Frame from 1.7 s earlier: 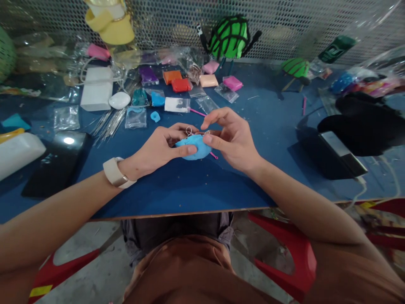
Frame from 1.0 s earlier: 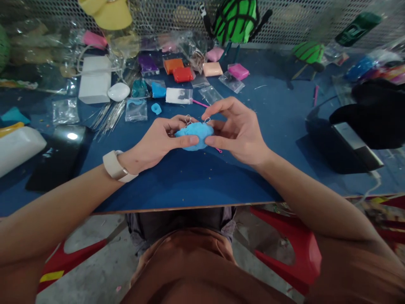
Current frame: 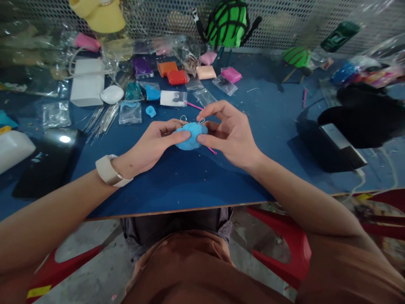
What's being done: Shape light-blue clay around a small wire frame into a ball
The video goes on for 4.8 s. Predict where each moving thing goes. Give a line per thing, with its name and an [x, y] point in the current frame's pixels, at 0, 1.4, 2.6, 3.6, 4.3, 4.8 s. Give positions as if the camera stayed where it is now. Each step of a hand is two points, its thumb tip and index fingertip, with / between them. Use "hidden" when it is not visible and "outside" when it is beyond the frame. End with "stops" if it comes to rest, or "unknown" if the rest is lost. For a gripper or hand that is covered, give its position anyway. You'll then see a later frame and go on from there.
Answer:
light-blue clay ball on wire frame: [191, 136] [193, 136] [193, 139] [194, 142] [195, 144] [196, 145]
left hand: [200, 132]/[190, 142] [202, 132]/[193, 143] [202, 153]/[194, 150] [200, 158]/[196, 153] [203, 162]/[192, 159] [200, 161]/[191, 160]
right hand: [196, 143]/[201, 119] [197, 143]/[200, 117] [195, 150]/[201, 118] [193, 161]/[195, 123] [200, 165]/[192, 131] [199, 168]/[196, 124]

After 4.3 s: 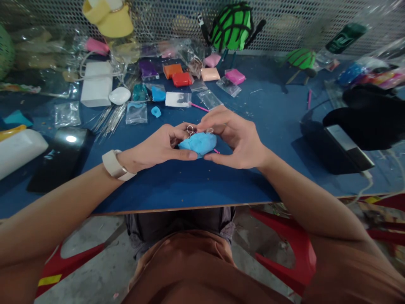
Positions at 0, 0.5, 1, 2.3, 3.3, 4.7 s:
light-blue clay ball on wire frame: [198, 144] [199, 145] [200, 144] [199, 143] [200, 135] [199, 153]
left hand: [206, 161]/[195, 158] [204, 160]/[194, 160] [205, 162]/[190, 160] [207, 152]/[192, 157] [196, 139]/[181, 142] [205, 164]/[192, 158]
right hand: [203, 164]/[196, 130] [202, 167]/[200, 124] [198, 166]/[196, 129] [204, 133]/[205, 127] [211, 148]/[207, 130] [202, 151]/[200, 139]

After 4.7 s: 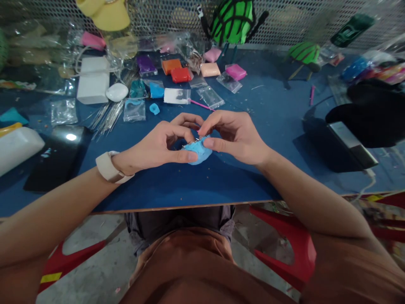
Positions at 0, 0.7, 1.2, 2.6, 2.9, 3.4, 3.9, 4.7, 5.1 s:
light-blue clay ball on wire frame: [198, 151] [201, 154] [204, 157] [206, 156] [204, 155] [204, 147] [193, 119] [198, 122] [192, 111]
left hand: [204, 162]/[191, 156] [200, 154]/[193, 156] [204, 168]/[194, 162] [203, 173]/[196, 159] [205, 168]/[195, 159] [206, 160]/[188, 154] [194, 128]/[179, 134] [200, 136]/[190, 140] [185, 113]/[181, 132]
right hand: [201, 149]/[199, 137] [206, 146]/[205, 135] [214, 139]/[206, 131] [213, 143]/[207, 128] [211, 145]/[207, 132] [214, 131]/[204, 124] [195, 142]/[199, 108] [192, 146]/[199, 105] [192, 142]/[201, 94]

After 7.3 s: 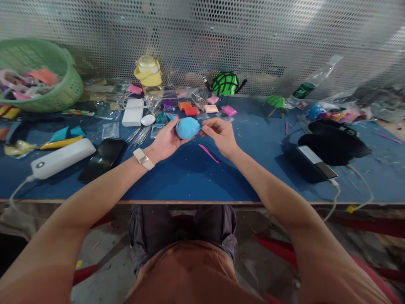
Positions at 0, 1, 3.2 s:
light-blue clay ball on wire frame: [188, 128] [204, 135] [70, 122]
left hand: [181, 115]/[186, 122] [196, 140]/[194, 139] [199, 155]/[204, 151]
right hand: [201, 127]/[202, 127] [209, 120]/[211, 119] [92, 122]/[90, 118]

